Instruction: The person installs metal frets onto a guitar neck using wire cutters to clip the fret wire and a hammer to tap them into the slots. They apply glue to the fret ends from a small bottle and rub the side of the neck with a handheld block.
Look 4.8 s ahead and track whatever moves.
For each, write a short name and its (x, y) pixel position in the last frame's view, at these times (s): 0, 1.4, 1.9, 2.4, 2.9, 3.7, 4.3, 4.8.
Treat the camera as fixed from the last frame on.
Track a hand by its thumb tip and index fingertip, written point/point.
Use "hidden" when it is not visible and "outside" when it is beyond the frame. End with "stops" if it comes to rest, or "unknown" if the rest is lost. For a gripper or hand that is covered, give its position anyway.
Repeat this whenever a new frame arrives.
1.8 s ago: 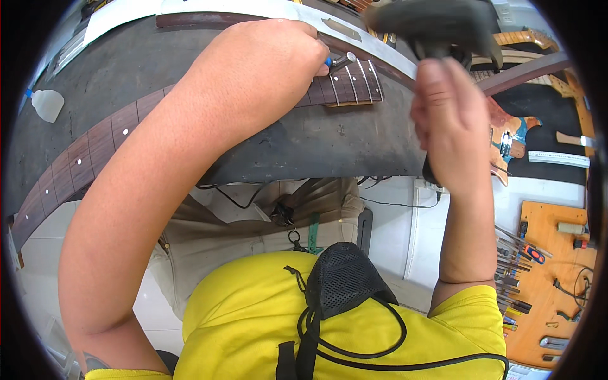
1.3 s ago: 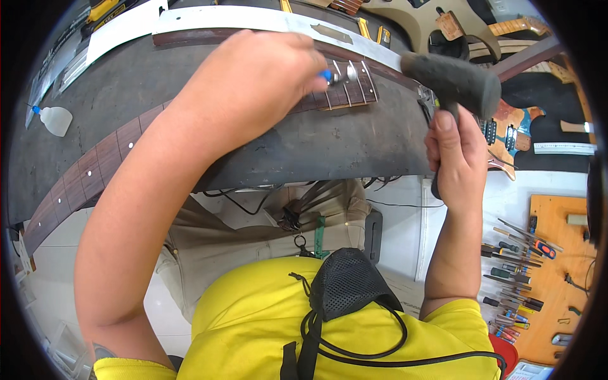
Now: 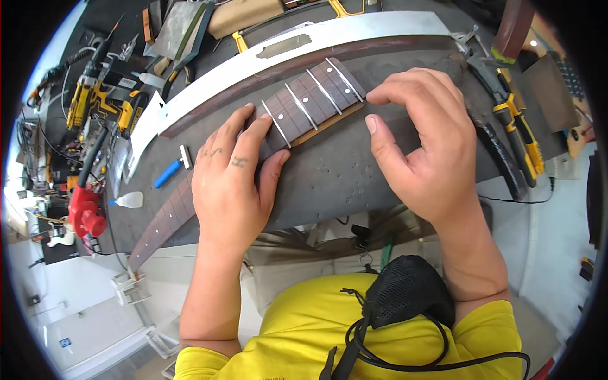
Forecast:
black mallet with brass tip: (492, 147) (492, 147) (492, 147) (454, 83) (452, 84) (451, 86) (450, 86) hidden
small glue bottle with blue tip: (130, 199) (130, 199) (130, 199) (152, 174) (204, 166) (211, 171) stops
guitar neck with dotted rosewood fretboard: (190, 199) (184, 215) (334, 134) stops
left hand: (282, 153)/(265, 116) (284, 161)/(264, 111) (131, 202)/(117, 203) (165, 177)/(159, 144) (211, 174)/(214, 146) (213, 181)/(213, 151) stops
right hand: (382, 122)/(382, 100) (382, 140)/(381, 117) (434, 90)/(434, 66) (476, 110)/(480, 75) (459, 92)/(482, 75) stops

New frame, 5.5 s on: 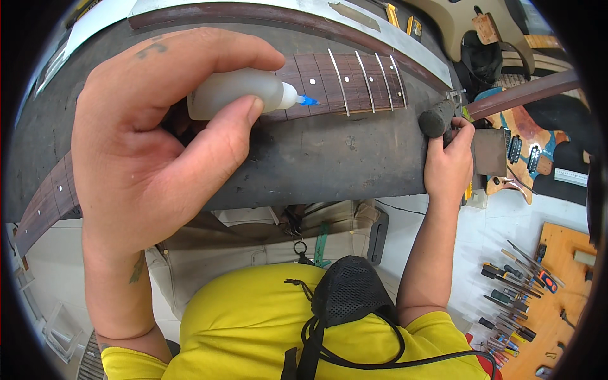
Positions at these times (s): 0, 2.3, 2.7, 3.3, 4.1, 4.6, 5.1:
black mallet with brass tip: hidden (422, 117) (421, 115) (424, 127) (425, 132) stops
guitar neck with dotted rosewood fretboard: (274, 115) (274, 115) (274, 115) (324, 121) (342, 138) stops

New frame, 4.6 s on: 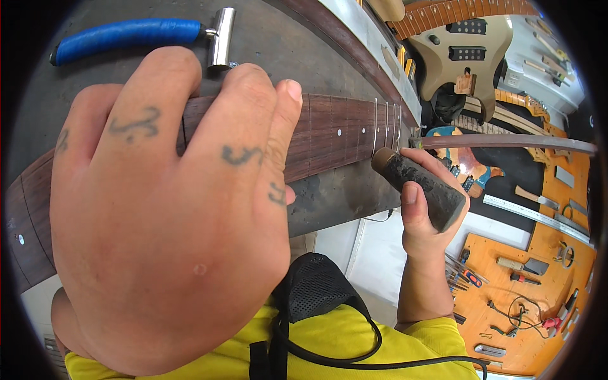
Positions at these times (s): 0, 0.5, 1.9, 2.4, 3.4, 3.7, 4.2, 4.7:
black mallet with brass tip: (420, 183) (420, 184) (419, 186) (420, 187) (410, 192) stops
guitar neck with dotted rosewood fretboard: (298, 141) (298, 140) (294, 137) (279, 143) (247, 156) (231, 167) stops
right hand: (398, 187)/(405, 154) (397, 186)/(406, 154) (395, 188)/(406, 154) (396, 188)/(405, 154) (382, 195)/(399, 158) (387, 201)/(396, 160) (389, 208)/(397, 162) (380, 202)/(400, 156)

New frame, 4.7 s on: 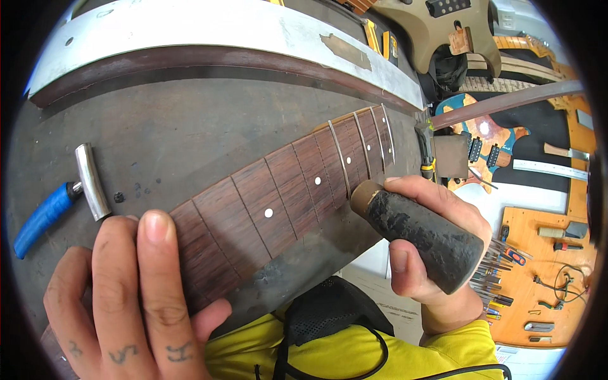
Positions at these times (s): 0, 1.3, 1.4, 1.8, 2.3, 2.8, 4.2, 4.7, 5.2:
black mallet with brass tip: (419, 230) (424, 219) (426, 219) (471, 198) (465, 246) (446, 265) (417, 143) (416, 153) (475, 169)
guitar neck with dotted rosewood fretboard: (204, 249) (238, 198) (237, 195) (224, 168) (246, 205) (262, 200) (273, 216) (266, 209) (188, 224)
left hand: (215, 288)/(156, 192) (210, 305)/(155, 205) (212, 305)/(155, 203) (189, 287)/(143, 200) (229, 326)/(175, 250) (219, 321)/(182, 249) (213, 326)/(196, 267) (216, 328)/(196, 275) unknown
right hand: (376, 250)/(394, 183) (394, 234)/(405, 177) (395, 234)/(406, 178) (498, 201)/(447, 158) (470, 257)/(449, 208) (435, 283)/(431, 224) (407, 137)/(387, 124) (391, 154)/(399, 152) (477, 163)/(472, 143)

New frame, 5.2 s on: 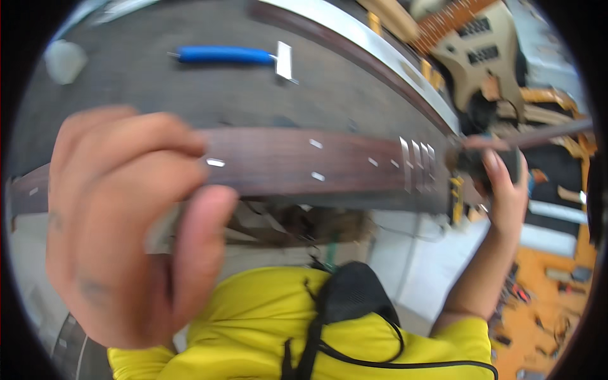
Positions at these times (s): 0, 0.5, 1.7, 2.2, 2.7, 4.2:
black mallet with brass tip: (483, 161) (476, 180) (470, 153) (464, 154) (461, 153) (448, 127)
small glue bottle with blue tip: (65, 62) (62, 52) (347, 114) (352, 116) (353, 116) (323, 63)
right hand: (483, 153)/(482, 145) (481, 173)/(469, 164) (476, 147)/(454, 134) (468, 150)/(447, 136) (465, 148)/(444, 134) (438, 121)/(429, 121)

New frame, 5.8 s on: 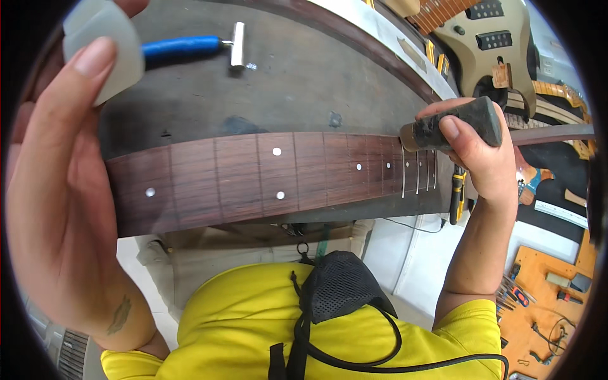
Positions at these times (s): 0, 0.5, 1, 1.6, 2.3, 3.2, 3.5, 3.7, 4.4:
guitar neck with dotted rosewood fretboard: (247, 177) (247, 177) (247, 177) (283, 177) (283, 176) (261, 175) (262, 174) (264, 173) (278, 176)
right hand: (441, 122)/(422, 113) (442, 123)/(424, 115) (447, 123)/(429, 115) (457, 115)/(437, 114) (453, 119)/(437, 117) (447, 119)/(435, 117) (447, 121)/(434, 116) (446, 120)/(435, 116) (453, 118)/(435, 118)

